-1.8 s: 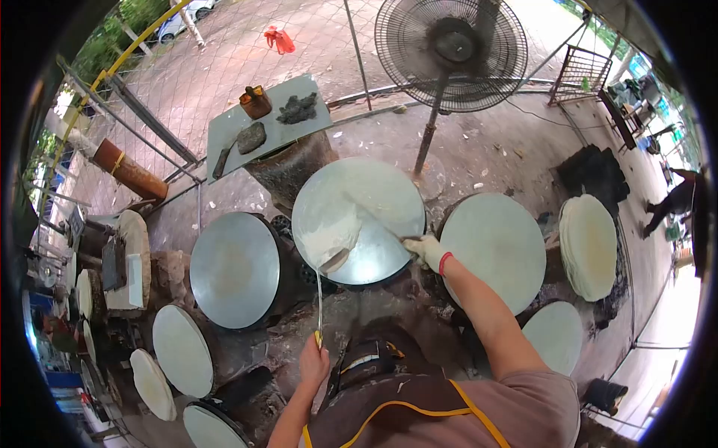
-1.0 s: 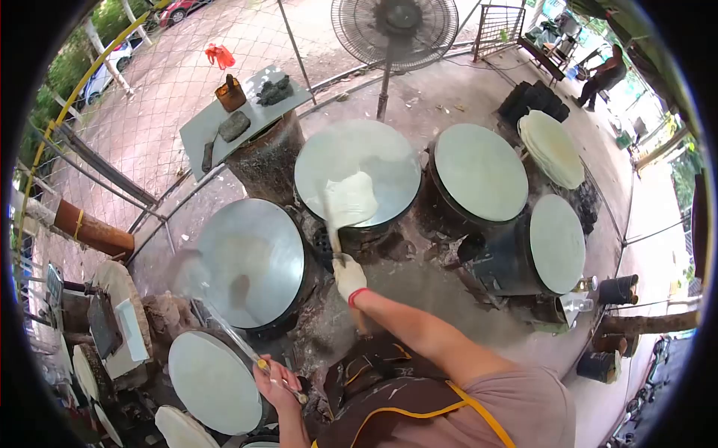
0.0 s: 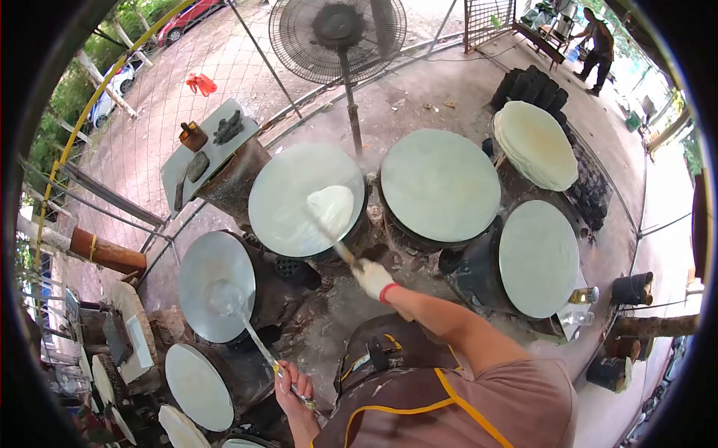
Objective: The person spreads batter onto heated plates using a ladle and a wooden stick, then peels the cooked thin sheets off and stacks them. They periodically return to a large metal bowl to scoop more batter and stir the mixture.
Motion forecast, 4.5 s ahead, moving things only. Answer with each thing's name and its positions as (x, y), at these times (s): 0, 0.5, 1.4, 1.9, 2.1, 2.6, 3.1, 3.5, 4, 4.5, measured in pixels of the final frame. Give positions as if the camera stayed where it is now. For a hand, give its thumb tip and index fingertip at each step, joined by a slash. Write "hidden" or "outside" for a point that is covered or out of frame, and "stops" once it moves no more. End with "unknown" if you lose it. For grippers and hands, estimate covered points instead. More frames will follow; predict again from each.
long-handled metal ladle: (256, 338) (271, 321) (293, 286) (309, 288) (292, 277) (300, 242) (275, 257) (243, 322) (204, 279) (188, 282)
flat wooden spreading stick: (350, 260) (369, 246) (356, 214) (352, 196) (352, 214) (338, 250) (337, 251) (358, 199) (248, 258) (233, 276)
left hand: (281, 372)/(283, 364) (302, 355)/(301, 347) (299, 325)/(305, 332) (310, 324)/(312, 331) (300, 303)/(300, 315) (318, 255)/(315, 258) (278, 280)/(276, 289) (253, 349)/(256, 353) (221, 301)/(219, 300) (196, 307)/(193, 303)
right hand: (355, 268)/(359, 266) (384, 257)/(385, 255) (362, 222)/(362, 216) (350, 203)/(354, 203) (356, 220)/(352, 221) (340, 252)/(338, 250) (347, 253)/(341, 248) (360, 207)/(359, 203) (253, 269)/(255, 259) (234, 282)/(240, 275)

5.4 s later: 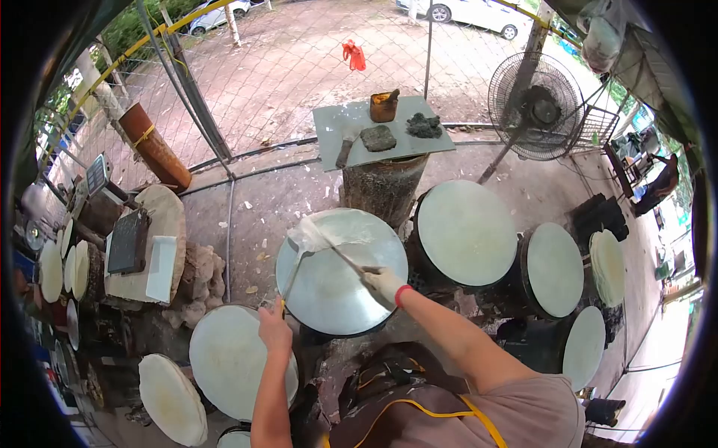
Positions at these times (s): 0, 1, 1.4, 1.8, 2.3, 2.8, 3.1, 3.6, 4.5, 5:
long-handled metal ladle: (294, 276) (280, 319) (274, 363) (295, 403) (319, 412) (334, 419) (321, 433) outside outside (396, 408)
flat wooden spreading stick: (359, 270) (360, 276) (379, 267) (391, 274) (383, 257) (386, 265) (408, 299) (351, 372) (405, 333) (420, 306)
left hand: (278, 320)/(277, 298) (306, 362)/(294, 352) (318, 377)/(310, 375) (339, 406)/(331, 405) (362, 412)/(354, 412) (375, 422)/(368, 420) (357, 446)/(351, 440) outside outside (429, 430)/(424, 423)
right hand: (366, 276)/(363, 272) (367, 278)/(363, 278) (387, 267)/(382, 268) (400, 264)/(398, 270) (386, 256)/(389, 259) (393, 265)/(390, 267) (418, 309)/(411, 307) (348, 382)/(350, 375) (407, 344)/(405, 339) (428, 311)/(425, 306)

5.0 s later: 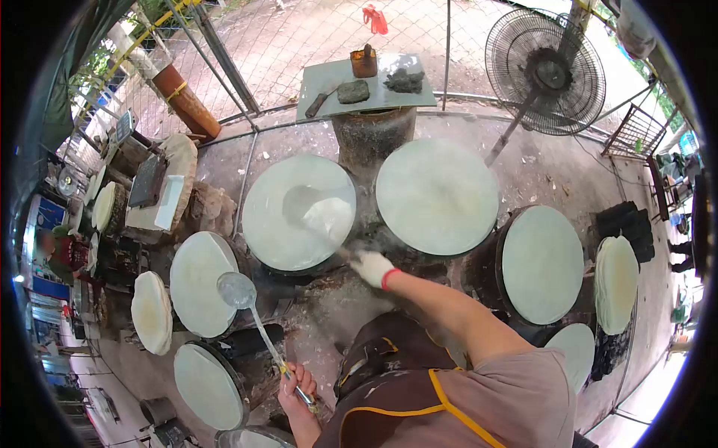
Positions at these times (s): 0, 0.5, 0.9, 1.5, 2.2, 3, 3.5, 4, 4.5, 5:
long-handled metal ladle: (265, 336) (259, 326) (258, 324) (282, 315) (279, 271) (261, 293) (255, 303) (286, 324) (291, 360) (249, 441)
flat wooden spreading stick: (348, 255) (339, 203) (340, 227) (335, 207) (359, 241) (341, 223) (313, 202) (345, 246) (350, 271) (249, 368)
left hand: (289, 376)/(291, 368) (281, 365)/(282, 357) (273, 361)/(275, 353) (292, 346)/(294, 341) (302, 289)/(299, 293) (282, 336)/(282, 346) (275, 343)/(278, 347) (304, 335)/(305, 341) (303, 372)/(307, 383) outside
right hand: (352, 262)/(357, 258) (340, 211)/(343, 203) (343, 236)/(344, 228) (339, 212)/(344, 212) (361, 249)/(360, 246) (350, 238)/(346, 223) (330, 217)/(326, 196) (353, 258)/(351, 247) (359, 280)/(357, 271) (258, 381)/(256, 374)

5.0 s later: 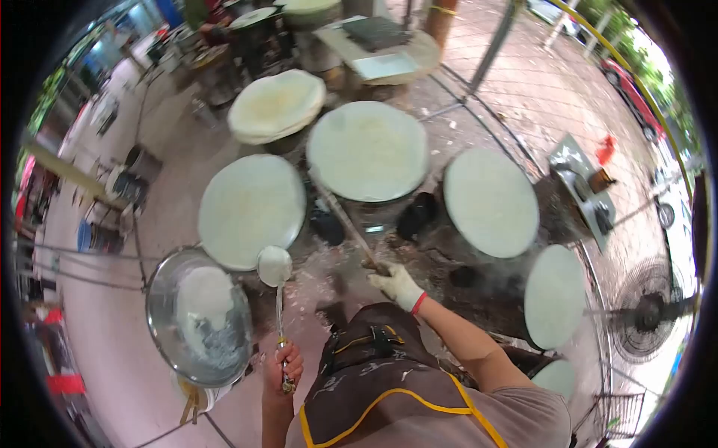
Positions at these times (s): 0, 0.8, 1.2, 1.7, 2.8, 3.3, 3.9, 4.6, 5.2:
long-handled metal ladle: (279, 316) (177, 328) (187, 313) (216, 258) (188, 292) (188, 299) (180, 340) (217, 334) (171, 327)
flat wooden spreading stick: (372, 260) (263, 166) (296, 171) (426, 133) (275, 39) (247, 121) (202, 201) (211, 305) (184, 301)
thin round pancake sheet: (251, 211) (240, 209) (247, 202) (365, 150) (305, 117) (270, 97) (275, 104) stops
left hand: (285, 345)/(285, 350) (186, 346)/(185, 355) (196, 332)/(198, 338) (215, 294)/(225, 290) (196, 307)/(196, 315) (198, 312)/(203, 311) (190, 351)/(195, 350) (227, 345)/(230, 347) (185, 343)/(185, 349)
right hand: (370, 278)/(366, 270) (258, 185)/(266, 186) (287, 179)/(291, 180) (419, 138)/(425, 143) (287, 54)/(289, 51) (255, 117)/(257, 114) (204, 205)/(202, 195) (213, 305)/(217, 303) (187, 304)/(190, 297)

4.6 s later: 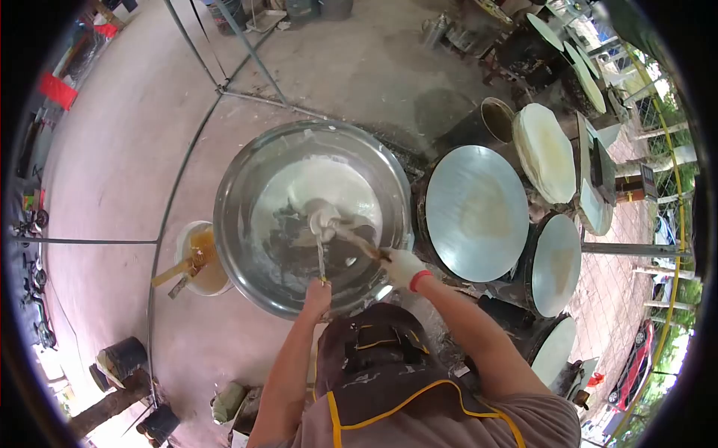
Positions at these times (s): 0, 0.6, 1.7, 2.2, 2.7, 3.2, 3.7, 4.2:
long-handled metal ladle: (321, 260) (320, 241) (311, 295) (321, 278) (382, 295) (549, 333) (598, 308) (572, 269)
flat wooden spreading stick: (376, 252) (388, 245) (415, 281) (387, 265) (444, 284) (535, 330) (557, 343) (561, 314)
left hand: (326, 285)/(322, 284) (326, 281)/(321, 289) (321, 342)/(318, 360) (323, 293)/(317, 303) (379, 338)/(372, 346) (535, 348)/(532, 354) (582, 324)/(582, 322) (558, 274)/(559, 268)
right hand: (384, 259)/(383, 256) (401, 261)/(398, 247) (427, 302)/(423, 279) (398, 283)/(397, 269) (449, 304)/(449, 285) (533, 345)/(535, 328) (552, 352)/(552, 345) (559, 320)/(557, 318)

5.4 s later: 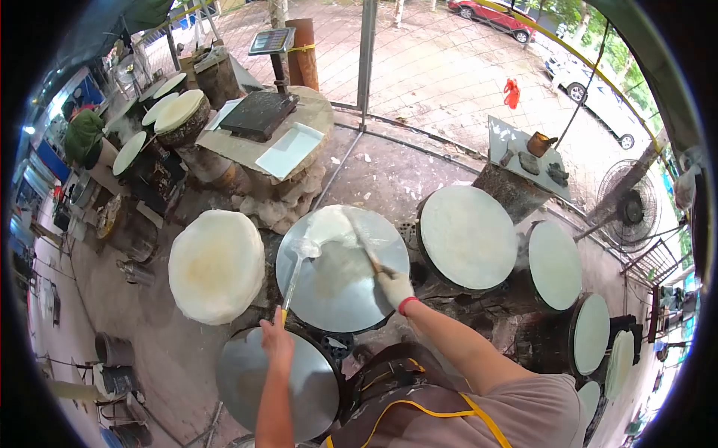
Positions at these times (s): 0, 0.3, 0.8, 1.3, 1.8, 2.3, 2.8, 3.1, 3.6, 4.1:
long-handled metal ladle: (293, 284) (284, 311) (271, 313) (283, 343) (340, 349) (362, 357) (343, 364) (275, 404) outside outside
flat wooden spreading stick: (375, 263) (383, 260) (347, 262) (373, 268) (394, 238) (377, 252) (401, 299) (333, 352) (358, 352) (367, 345)
left hand: (283, 335)/(277, 310) (284, 358)/(274, 339) (301, 348)/(300, 347) (318, 364)/(316, 364) (371, 380)/(360, 379) (395, 387)/(380, 386) (369, 399)/(358, 395) (319, 440)/(316, 435) outside outside
right hand: (381, 275)/(382, 269) (387, 264)/(385, 261) (355, 270)/(351, 266) (386, 264)/(380, 268) (399, 241)/(400, 243) (382, 253)/(377, 255) (410, 304)/(404, 302) (343, 363)/(337, 361) (355, 360)/(354, 356) (373, 357)/(375, 346)

